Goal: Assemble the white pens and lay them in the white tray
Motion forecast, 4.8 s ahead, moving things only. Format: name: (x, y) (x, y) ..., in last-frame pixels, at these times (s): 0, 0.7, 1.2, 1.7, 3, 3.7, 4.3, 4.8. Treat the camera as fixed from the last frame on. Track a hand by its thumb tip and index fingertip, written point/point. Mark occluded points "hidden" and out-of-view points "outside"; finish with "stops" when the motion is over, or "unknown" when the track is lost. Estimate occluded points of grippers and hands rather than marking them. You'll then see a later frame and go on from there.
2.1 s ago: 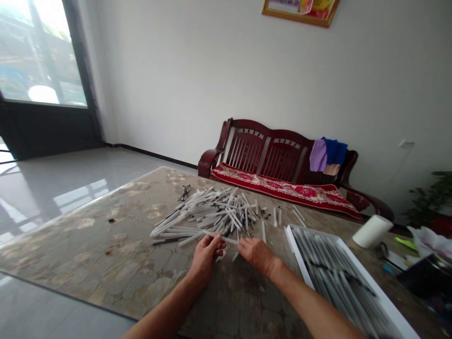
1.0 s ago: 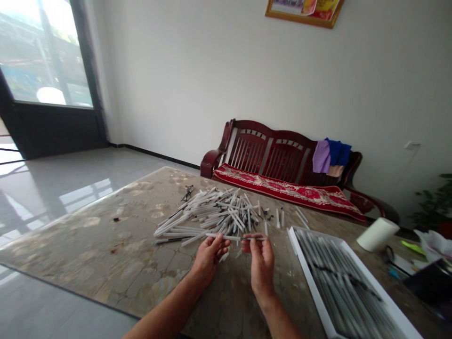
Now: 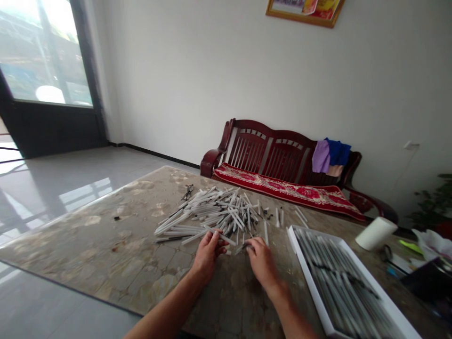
white pen barrel: (221, 236) (230, 249) (228, 245) (223, 235) (227, 240) stops
small black pen tip: hidden hidden hidden (249, 237) (245, 243) (245, 245) (245, 245) hidden
left hand: (222, 231)/(220, 233) (233, 239)/(236, 242) (229, 235)/(231, 239) (226, 234)/(223, 233) (231, 239)/(226, 238) (232, 240)/(228, 240) (231, 239)/(227, 240) (227, 233)/(226, 237)
right hand: (251, 248)/(244, 243) (264, 230)/(260, 226) (260, 224)/(254, 226) (249, 236)/(248, 234) (246, 241)/(242, 251) (246, 242)/(243, 254) (247, 242)/(243, 251) (254, 233)/(250, 237)

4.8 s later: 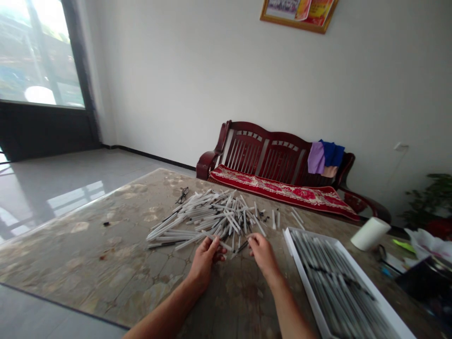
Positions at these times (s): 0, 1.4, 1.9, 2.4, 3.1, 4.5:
white pen barrel: (220, 243) (214, 238) (220, 240) (221, 242) (281, 237) hidden
left hand: (222, 238)/(221, 242) (213, 234)/(215, 234) (221, 238)/(221, 238) (222, 240)/(222, 241) (232, 252)/(230, 248) (228, 255)/(232, 255)
right hand: (250, 236)/(245, 240) (240, 242)/(239, 240) (238, 243)/(237, 241) (236, 243)/(235, 246) (287, 224)/(282, 228) (268, 233)/(265, 232)

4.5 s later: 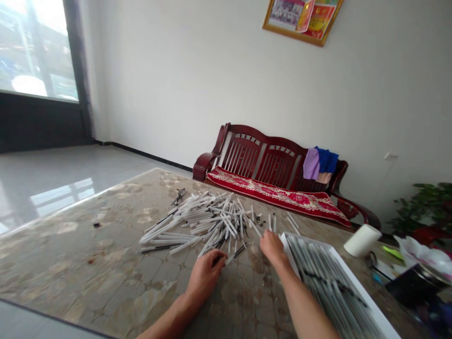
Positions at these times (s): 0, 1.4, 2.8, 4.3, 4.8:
white pen barrel: (256, 229) (211, 244) (213, 243) (215, 245) (217, 246)
left hand: (225, 260)/(229, 260) (216, 241)/(213, 244) (216, 241)/(213, 244) (220, 244)/(217, 244) (222, 245)/(218, 246)
right hand: (265, 238)/(262, 236) (249, 242)/(245, 241) (266, 225)/(259, 223) (235, 251)/(236, 250) (234, 252)/(234, 250)

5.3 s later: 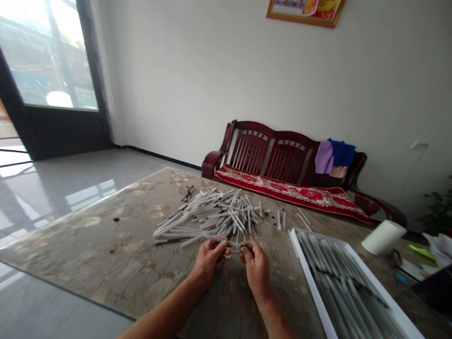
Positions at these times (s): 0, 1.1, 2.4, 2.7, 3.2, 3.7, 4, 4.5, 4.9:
white pen barrel: (225, 242) (226, 244) (235, 247) (216, 239) (216, 235) (221, 237) (221, 235) (224, 240) (228, 241)
small black pen tip: (244, 245) (243, 249) (248, 255) hidden hidden hidden hidden hidden hidden
translucent pen cap: hidden hidden hidden hidden hidden (248, 233) (245, 236) (242, 243) (243, 244)
left hand: (229, 241)/(226, 241) (233, 243)/(229, 244) (230, 249)/(229, 240) (225, 241)/(226, 240) (220, 233)/(221, 237) (222, 234)/(224, 236) (223, 234)/(224, 236) (226, 238)/(225, 238) (227, 238)/(226, 237)
right hand: (244, 246)/(241, 248) (243, 247)/(241, 258) (248, 252)/(246, 268) (249, 243)/(244, 251) (242, 231)/(242, 229) (250, 230)/(248, 230) (245, 236)/(246, 235) (240, 242)/(239, 242) (243, 241)/(242, 241)

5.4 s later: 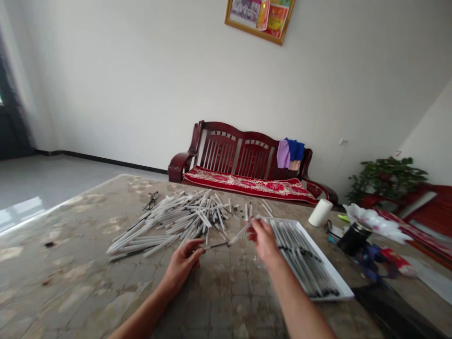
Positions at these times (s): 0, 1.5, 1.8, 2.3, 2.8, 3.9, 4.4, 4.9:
white pen barrel: hidden (204, 219) (209, 221) (184, 240) (184, 238) (183, 236) (184, 235) (193, 237)
thin pen refill: (218, 245) (218, 245) (218, 245) (208, 249) hidden (221, 230) (223, 228) hidden
left hand: (206, 248)/(205, 241) (199, 240)/(201, 246) (195, 244)/(197, 234) (190, 238)/(195, 237) (186, 234)/(187, 237) (186, 233)/(188, 239) (188, 233)/(188, 238) (194, 235)/(196, 239)
right hand: (252, 218)/(249, 222) (208, 222)/(211, 224) (210, 231)/(210, 237) (213, 245)/(212, 246) (219, 245)/(212, 246) (222, 228)/(224, 230) (228, 226)/(226, 224) (245, 216)/(240, 217)

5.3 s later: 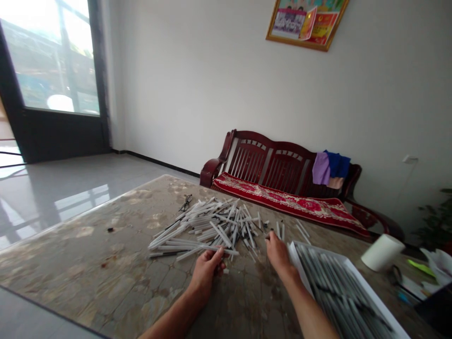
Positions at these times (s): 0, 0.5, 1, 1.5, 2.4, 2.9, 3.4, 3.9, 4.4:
white pen barrel: (221, 250) (223, 251) (223, 252) (224, 254) (225, 256) (227, 257) (227, 257) (233, 256) (220, 249)
small black pen tip: (268, 238) (245, 254) (244, 256) (243, 256) (243, 261) hidden hidden hidden hidden
left hand: (225, 248)/(226, 253) (226, 248)/(225, 251) (227, 250)/(226, 252) (227, 252)/(226, 252) (229, 253)/(228, 256) (231, 256)/(229, 256) (232, 255)/(229, 256) (232, 258)/(229, 265) (227, 255)/(226, 256)
right hand: (267, 242)/(264, 240) (241, 256)/(243, 254) (242, 258)/(243, 257) (242, 258)/(240, 258) (243, 258)/(239, 267) (242, 260)/(239, 271) (244, 258)/(240, 273) (253, 255)/(248, 270) (255, 243)/(249, 248)

